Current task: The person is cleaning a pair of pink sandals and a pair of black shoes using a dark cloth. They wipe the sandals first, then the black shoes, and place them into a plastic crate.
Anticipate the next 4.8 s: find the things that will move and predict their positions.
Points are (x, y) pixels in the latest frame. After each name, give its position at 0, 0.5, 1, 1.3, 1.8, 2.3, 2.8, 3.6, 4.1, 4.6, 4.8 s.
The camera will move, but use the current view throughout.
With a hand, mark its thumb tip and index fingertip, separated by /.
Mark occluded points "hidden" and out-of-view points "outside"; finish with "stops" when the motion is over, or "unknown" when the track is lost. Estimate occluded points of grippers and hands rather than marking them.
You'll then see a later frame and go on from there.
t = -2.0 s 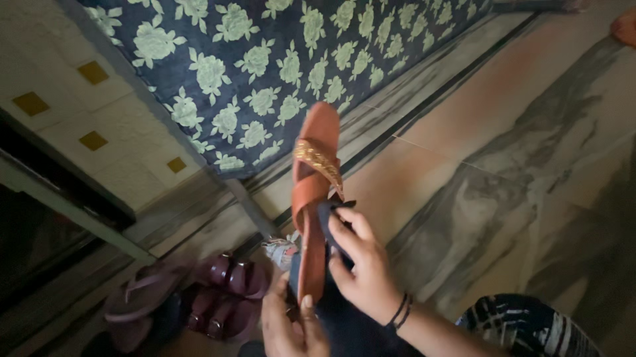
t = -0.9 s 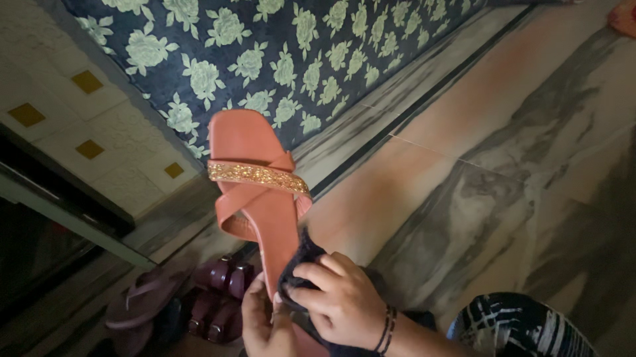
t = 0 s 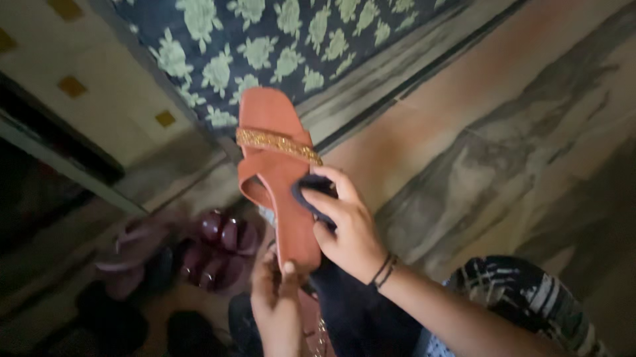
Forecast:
pink sandal with gold glitter strap: (280, 178) (286, 200) (291, 227) (303, 269) (310, 267) (311, 264) (307, 269) (311, 267) (315, 266) stops
dark cloth: (353, 288) (364, 304) (368, 314) (377, 328) (387, 319) (387, 309) (389, 307) (381, 301) stops
left hand: (288, 264)/(281, 247) (296, 280)/(289, 262) (310, 290)/(290, 265) (320, 283)/(305, 264) (350, 279)/(324, 259) (346, 271)/(311, 260) (343, 278)/(320, 268) (341, 288)/(331, 273) (341, 287)/(333, 263) stops
right hand: (322, 220)/(306, 191) (321, 221)/(314, 189) (324, 231)/(310, 203) (332, 267)/(325, 263) (345, 256)/(327, 241) (351, 250)/(327, 238) (349, 237)/(322, 224) (330, 235)/(313, 225) (332, 248)/(324, 251) (337, 249)/(334, 248) (340, 242)/(335, 238)

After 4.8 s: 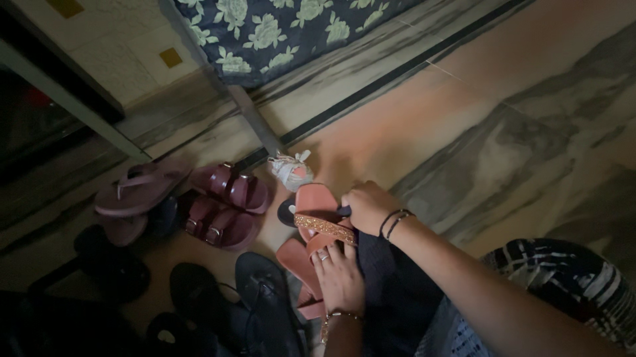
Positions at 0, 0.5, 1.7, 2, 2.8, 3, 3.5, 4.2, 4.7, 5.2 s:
pink sandal with gold glitter strap: (324, 234) (316, 224) (360, 223) (351, 204) (347, 219) (349, 211) (346, 215) (347, 208) (346, 210) (346, 203)
dark cloth: (394, 278) (395, 273) (413, 273) (404, 297) (393, 302) (397, 303) (396, 303) (391, 299) (382, 301) (385, 296)
left hand: (347, 262)/(341, 238) (344, 242)/(330, 226) (373, 228)/(327, 180) (344, 256)/(343, 234) (341, 261)/(330, 238) (350, 252)/(340, 225) (349, 254)/(321, 231) (346, 246)/(335, 234) (351, 253)/(330, 232) (354, 255)/(330, 234)
right hand: (354, 212)/(347, 208) (357, 197)/(342, 191) (377, 194)/(367, 191) (357, 225)/(364, 233) (355, 218)/(352, 220) (347, 222)/(345, 220) (354, 252)/(348, 252) (351, 247)/(346, 234) (349, 248)/(340, 235) (345, 241)/(337, 231)

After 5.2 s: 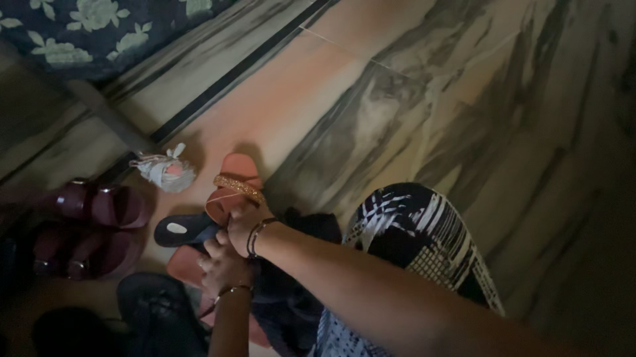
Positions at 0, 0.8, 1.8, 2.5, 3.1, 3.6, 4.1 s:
pink sandal with gold glitter strap: (234, 200) (210, 205) (197, 204) (181, 205) (144, 220) (124, 226) (183, 219)
left hand: (254, 252)/(225, 238) (244, 248)/(219, 241) (237, 253)/(220, 243) (238, 254)/(228, 249) (235, 258)/(219, 241) stops
right hand: (239, 243)/(230, 234) (225, 224)/(222, 212) (217, 206)/(214, 196) (227, 239)/(220, 221) (223, 215)/(219, 195) (227, 227)/(214, 222) (229, 230)/(216, 220)

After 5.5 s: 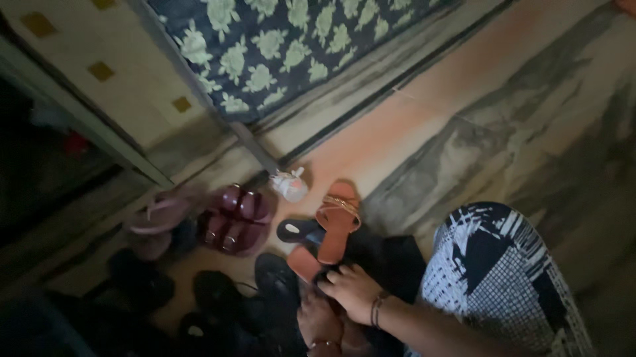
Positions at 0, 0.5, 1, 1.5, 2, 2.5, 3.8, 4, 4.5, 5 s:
pink sandal with gold glitter strap: (322, 290) (306, 296) (268, 295) (260, 249) (100, 351) outside outside (22, 299) (62, 269) (45, 273)
dark cloth: (383, 273) (370, 265) (343, 264) (306, 262) (115, 296) outside outside (2, 286) (119, 324) (141, 322)
left hand: (337, 314)/(319, 299) (334, 294)/(319, 290) (295, 270)/(286, 273) (253, 254)/(251, 243) (149, 340)/(112, 274) outside outside outside (51, 280)/(84, 231) (32, 262)/outside
right hand: (341, 304)/(321, 287) (332, 294)/(302, 281) (301, 266)/(270, 254) (261, 232)/(231, 213) (133, 353)/(73, 317) outside outside outside (62, 264)/(11, 246) (47, 280)/outside

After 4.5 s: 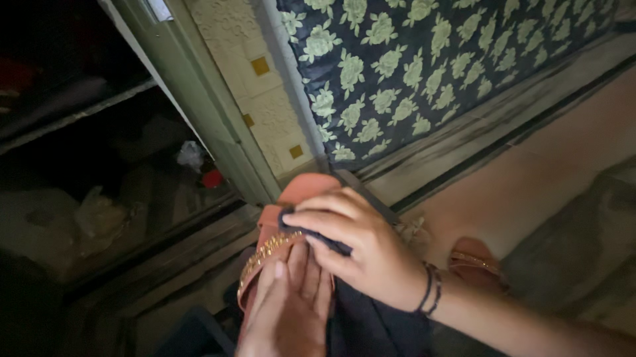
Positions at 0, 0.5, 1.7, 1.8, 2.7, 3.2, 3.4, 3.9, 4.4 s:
pink sandal with gold glitter strap: (286, 253) (290, 249) (333, 291) (338, 290) (347, 267) (327, 253) (332, 263) (297, 254) (293, 256)
dark cloth: (363, 302) (376, 305) (426, 355) outside (390, 282) (396, 281) (387, 270) (407, 210) (399, 285)
left hand: (275, 262)/(287, 228) (276, 241)/(257, 212) (291, 259)/(284, 254) (299, 269)/(298, 259) (328, 260)/(324, 258) (299, 254)/(311, 243) (297, 256)/(304, 249) (261, 263)/(274, 251) (287, 253)/(295, 241)
right hand: (309, 243)/(289, 218) (298, 254)/(273, 240) (318, 268)/(297, 257) (321, 267)/(302, 259) (354, 187)/(337, 174) (326, 212)/(304, 207) (352, 152)/(321, 164) (405, 93)/(375, 98) (333, 221)/(316, 223)

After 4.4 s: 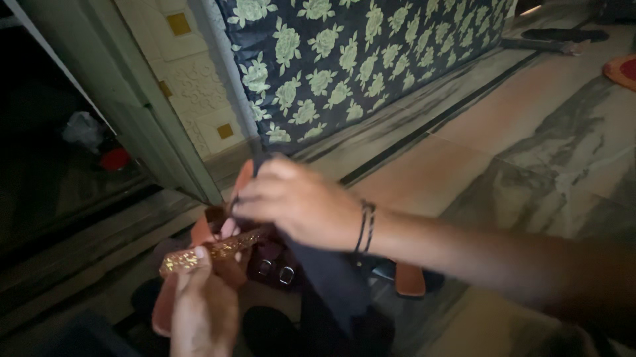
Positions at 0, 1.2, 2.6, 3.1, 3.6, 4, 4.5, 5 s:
pink sandal with gold glitter strap: (211, 250) (237, 235) (251, 248) (254, 248) (251, 247) (248, 251) (249, 254) (239, 258)
dark cloth: (328, 273) (298, 298) (312, 319) (319, 311) (318, 292) (321, 291) (327, 300) (323, 299)
left hand: (203, 247)/(213, 233) (208, 236)/(235, 218) (231, 270)/(249, 224) (234, 264)/(253, 225) (231, 241)/(243, 231) (248, 244)/(257, 237) (249, 248)/(256, 234) (241, 247)/(249, 234)
right hand: (257, 208)/(236, 211) (240, 238)/(235, 227) (264, 277)/(256, 270) (261, 255)/(257, 246) (262, 225)/(266, 221) (271, 218)/(260, 212) (276, 234)/(261, 229) (265, 228)/(256, 224)

